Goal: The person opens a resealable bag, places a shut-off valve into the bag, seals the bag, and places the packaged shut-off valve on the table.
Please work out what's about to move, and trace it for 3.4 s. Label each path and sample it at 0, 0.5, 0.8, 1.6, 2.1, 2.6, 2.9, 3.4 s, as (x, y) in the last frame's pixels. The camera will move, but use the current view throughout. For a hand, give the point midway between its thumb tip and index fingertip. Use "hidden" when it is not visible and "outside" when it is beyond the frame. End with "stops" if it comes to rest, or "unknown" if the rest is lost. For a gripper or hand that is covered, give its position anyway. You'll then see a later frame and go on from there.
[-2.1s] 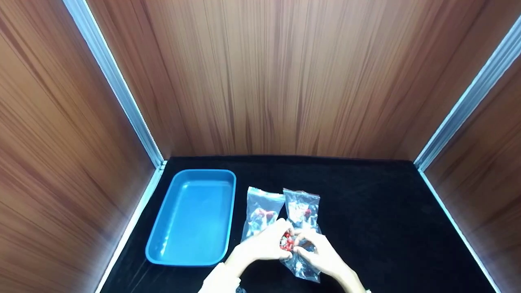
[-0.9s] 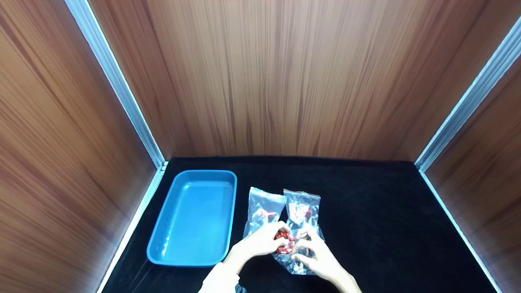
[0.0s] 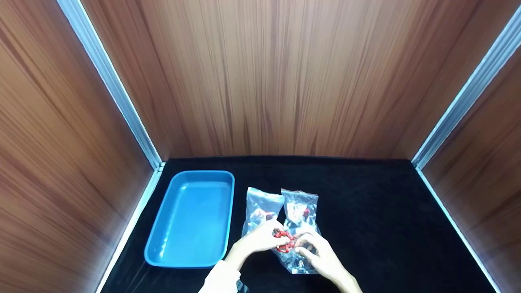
clear resealable plastic bag: (295, 255) (294, 255) (294, 254) (292, 251) (291, 250) (290, 250) (289, 248) (290, 245)
left hand: (289, 239) (290, 239) (290, 240) (288, 239) (287, 239) (286, 238) (286, 236) (277, 230)
right hand: (300, 246) (297, 248) (297, 252) (287, 260) (289, 259) (295, 254) (294, 254) (300, 247)

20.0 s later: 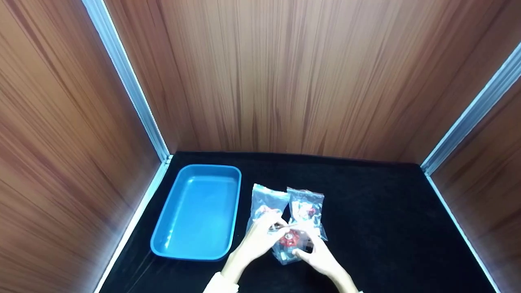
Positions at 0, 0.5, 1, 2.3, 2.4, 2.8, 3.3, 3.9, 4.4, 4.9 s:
metal shut-off valve with red handwheel: (289, 243) (289, 244) (289, 241) (302, 237) (304, 237) (316, 232) (327, 227) (336, 221) stops
clear resealable plastic bag: (291, 244) (289, 244) (289, 241) (303, 233) (305, 232) (316, 227) (328, 222) (338, 216) stops
left hand: (292, 225) (284, 224) (284, 237) (301, 231) (303, 230) (314, 226) (323, 219) (331, 216) (334, 216) (336, 217)
right hand: (298, 237) (298, 237) (298, 236) (313, 229) (315, 228) (326, 224) (338, 219) (347, 214) stops

